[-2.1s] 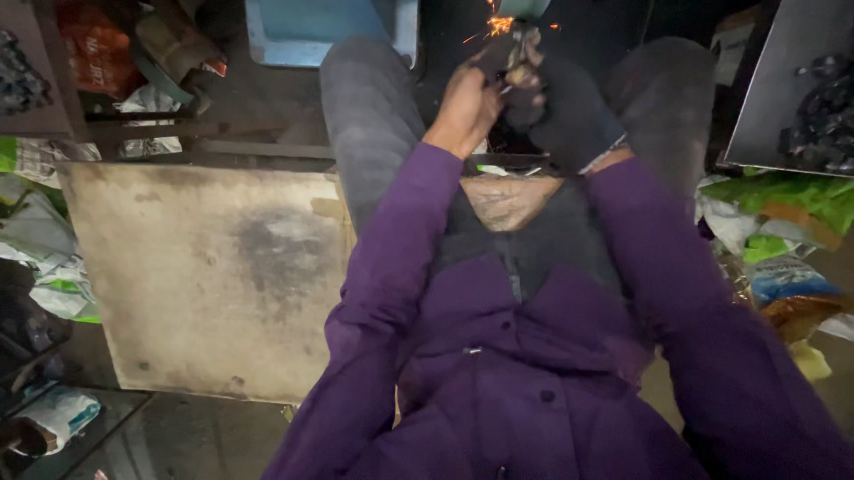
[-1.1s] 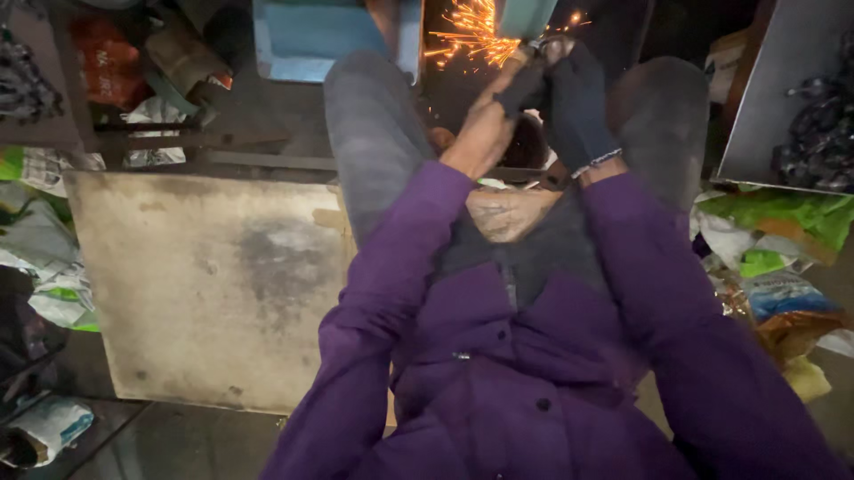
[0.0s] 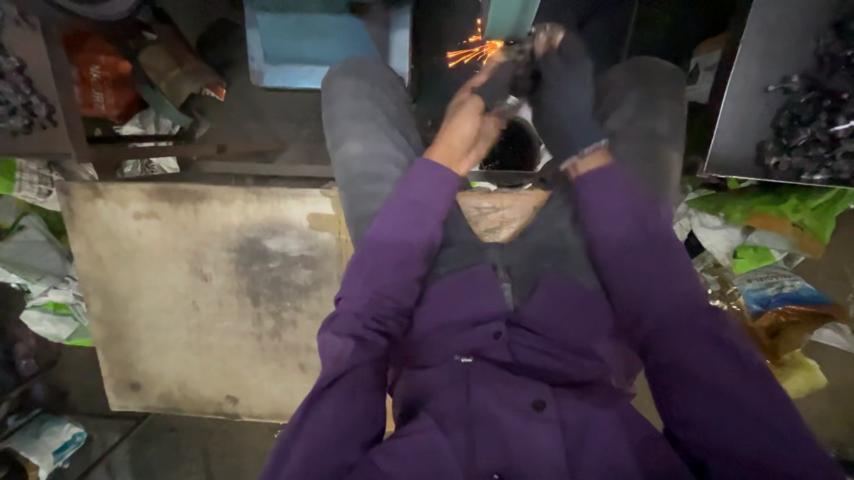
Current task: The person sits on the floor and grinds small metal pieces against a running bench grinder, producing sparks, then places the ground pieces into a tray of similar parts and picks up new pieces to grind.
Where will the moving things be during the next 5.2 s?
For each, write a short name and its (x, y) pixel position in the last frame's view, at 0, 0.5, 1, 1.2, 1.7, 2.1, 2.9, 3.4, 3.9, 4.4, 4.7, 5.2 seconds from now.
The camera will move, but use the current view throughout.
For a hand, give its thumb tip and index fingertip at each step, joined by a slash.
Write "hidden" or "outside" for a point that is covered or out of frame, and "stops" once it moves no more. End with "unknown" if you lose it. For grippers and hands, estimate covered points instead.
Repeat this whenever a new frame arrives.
small metal piece: hidden hidden (510, 95) (492, 108) (505, 59) (504, 72) (491, 109) (516, 61) (499, 67) (529, 43) (552, 91) hidden
left hand: (492, 100)/(503, 57) (523, 212)/(571, 178) (479, 90)/(490, 85) (466, 86)/(475, 68) (490, 86)/(503, 82) (489, 82)/(508, 64) (477, 99)/(488, 72) (496, 98)/(508, 57) (484, 77)/(496, 67) (493, 104)/(504, 58) (509, 147)/(538, 124) (516, 135)/(535, 98)
right hand: (543, 40)/(530, 45) (768, 91)/(792, 53) (528, 92)/(530, 73) (498, 117)/(493, 115) (513, 66)/(503, 76) (512, 87)/(503, 92) (503, 107)/(496, 99) (527, 79)/(520, 80) (495, 86)/(494, 95) (542, 36)/(531, 38) (629, 68)/(641, 61) (680, 29)/(691, 30)

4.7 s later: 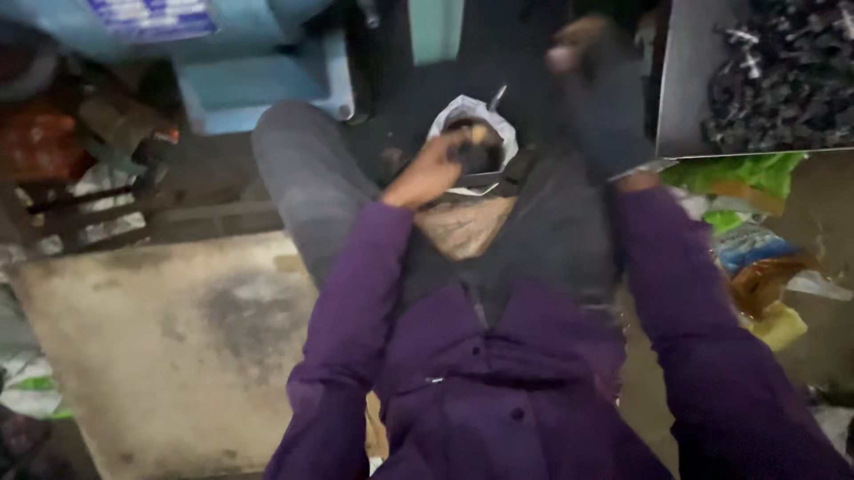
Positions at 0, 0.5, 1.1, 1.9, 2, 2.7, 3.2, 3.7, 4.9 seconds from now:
small metal piece: hidden hidden (447, 69) (450, 73) (448, 74) (460, 65) (452, 77) (449, 105) hidden
left hand: (466, 157)/(491, 130) (472, 143)/(485, 104) (436, 108)/(445, 84) (435, 99)/(457, 72) (431, 94)/(450, 68) (449, 116)/(445, 64) (443, 104)/(442, 80) (429, 99)/(446, 84) (472, 122)/(474, 97)
right hand: (568, 67)/(579, 58) (611, 21)/(622, 20) (454, 84)/(449, 95) (464, 87)/(459, 102) (463, 73)/(458, 89) (467, 70)/(456, 76) (454, 116)/(447, 105) (441, 124)/(445, 129) (548, 73)/(555, 61)

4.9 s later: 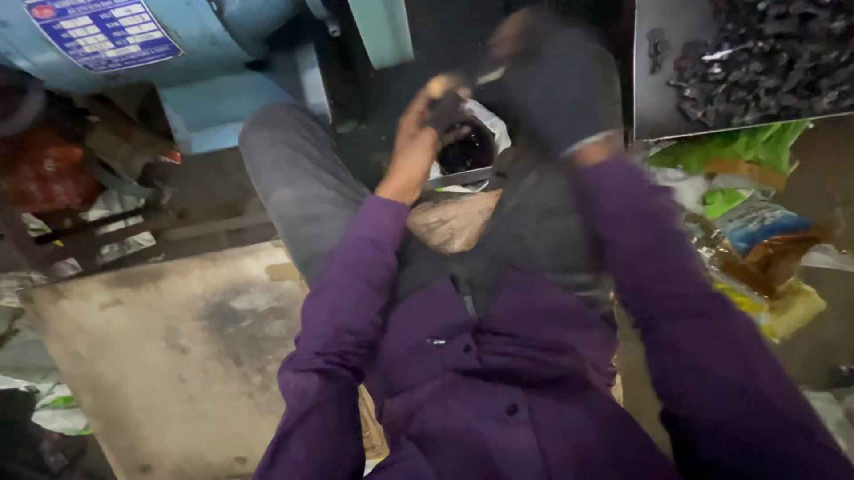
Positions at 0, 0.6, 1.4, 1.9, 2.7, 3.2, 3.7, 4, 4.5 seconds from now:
small metal piece: (488, 76) (425, 112) (427, 88) (425, 73) (429, 78) (418, 74) (437, 50) (477, 93) hidden
left hand: (450, 119)/(451, 95) (406, 120)/(403, 84) (414, 103)/(418, 77) (415, 108)/(420, 74) (423, 112)/(423, 70) (410, 96)/(422, 78) (428, 98)/(431, 64) (452, 159)/(474, 136) (425, 125)/(419, 80)
right hand: (518, 64)/(524, 51) (426, 119)/(421, 130) (426, 103)/(422, 110) (431, 91)/(429, 90) (438, 95)/(433, 95) (420, 102)/(418, 111) (444, 42)/(433, 48) (570, 36)/(573, 28) (494, 78)/(499, 69)

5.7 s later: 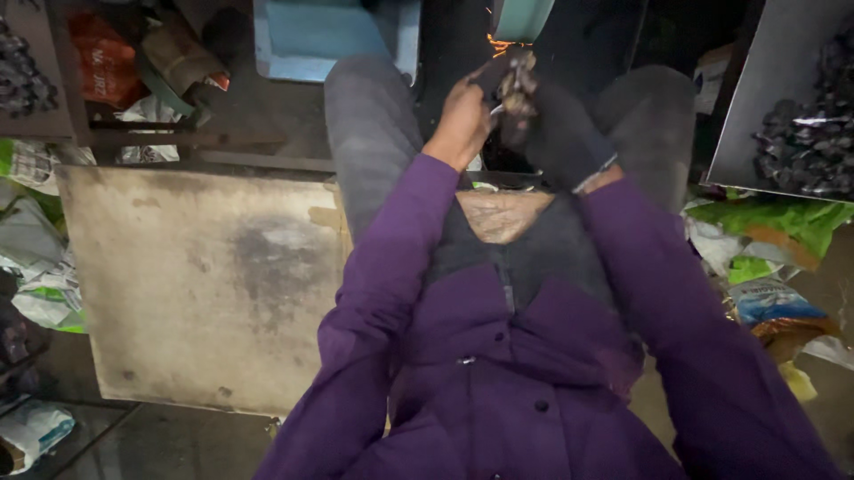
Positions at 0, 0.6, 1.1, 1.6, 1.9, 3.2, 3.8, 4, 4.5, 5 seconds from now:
small metal piece: (515, 61) (503, 99) (527, 55) (514, 60) (500, 98) hidden hidden hidden hidden hidden
left hand: (494, 90)/(518, 70) (489, 98)/(501, 71) (511, 96)/(520, 58) (493, 78)/(507, 71) (482, 96)/(499, 73) (501, 148)/(527, 129) (482, 201)/(475, 152) (514, 213)/(511, 165) (550, 263)/(602, 213) (337, 136)/(366, 98)
right hand: (530, 78)/(515, 85) (518, 103)/(514, 89) (540, 69)/(528, 72) (505, 84)/(501, 96) (501, 111)/(509, 101) (591, 102)/(596, 84) (728, 138)/(801, 85) (744, 98)/(807, 53) (663, 171)/(677, 151) outside

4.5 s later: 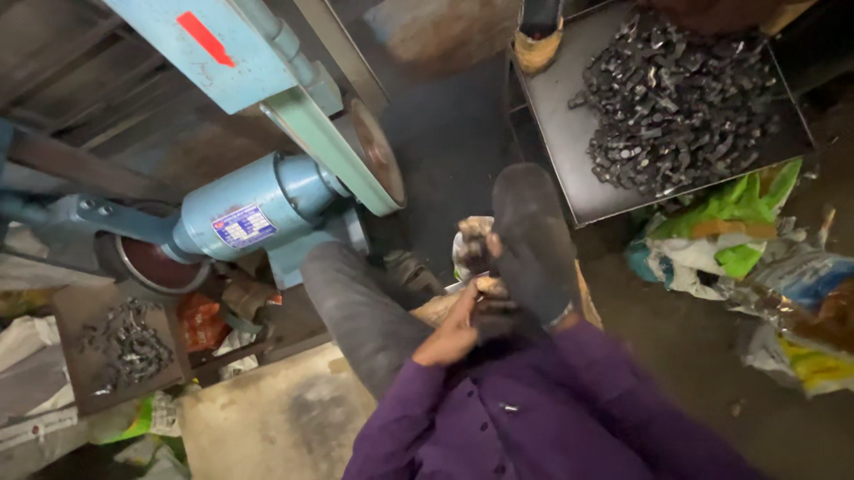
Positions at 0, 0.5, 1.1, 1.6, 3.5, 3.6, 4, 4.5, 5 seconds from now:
crumpled brown sack: (727, 13) (727, 13) outside outside hidden hidden outside hidden hidden
left hand: (484, 331)/(498, 282) (322, 308)/(336, 277) (321, 277)/(326, 257) (324, 278)/(328, 261) (326, 278)/(331, 267) (325, 278)/(330, 267) (323, 289)/(326, 278) (452, 318)/(460, 278) (476, 329)/(470, 276)
right hand: (498, 243)/(499, 229) (635, 143)/(651, 128) outside outside unknown

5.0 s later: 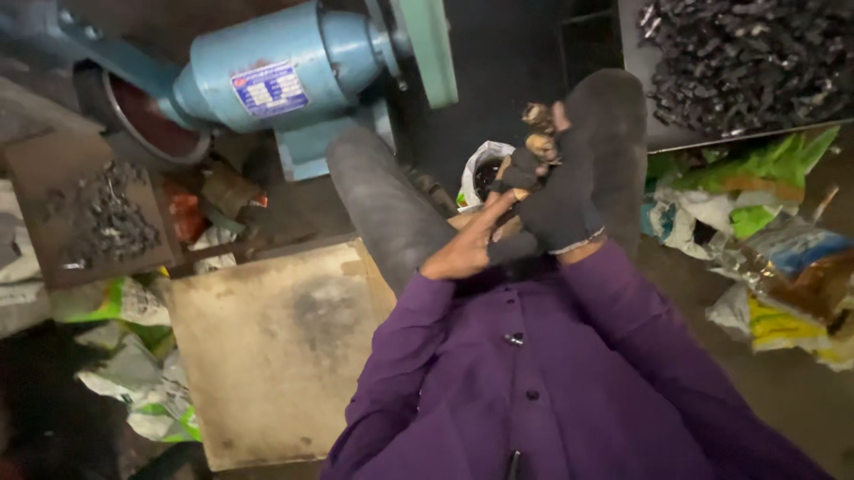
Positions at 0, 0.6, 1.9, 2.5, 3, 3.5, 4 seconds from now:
left hand: (518, 245)/(517, 189) (363, 221)/(359, 202) (504, 247)/(492, 190) (479, 279)/(505, 225) (503, 293)/(521, 234) (433, 237)/(473, 199) (455, 174)/(458, 147)
right hand: (564, 106)/(545, 130) (595, 66)/(567, 87) (496, 120)/(484, 141) (537, 142)/(509, 138) (586, 143)/(582, 122) (659, 132)/(663, 120) (524, 141)/(531, 109)

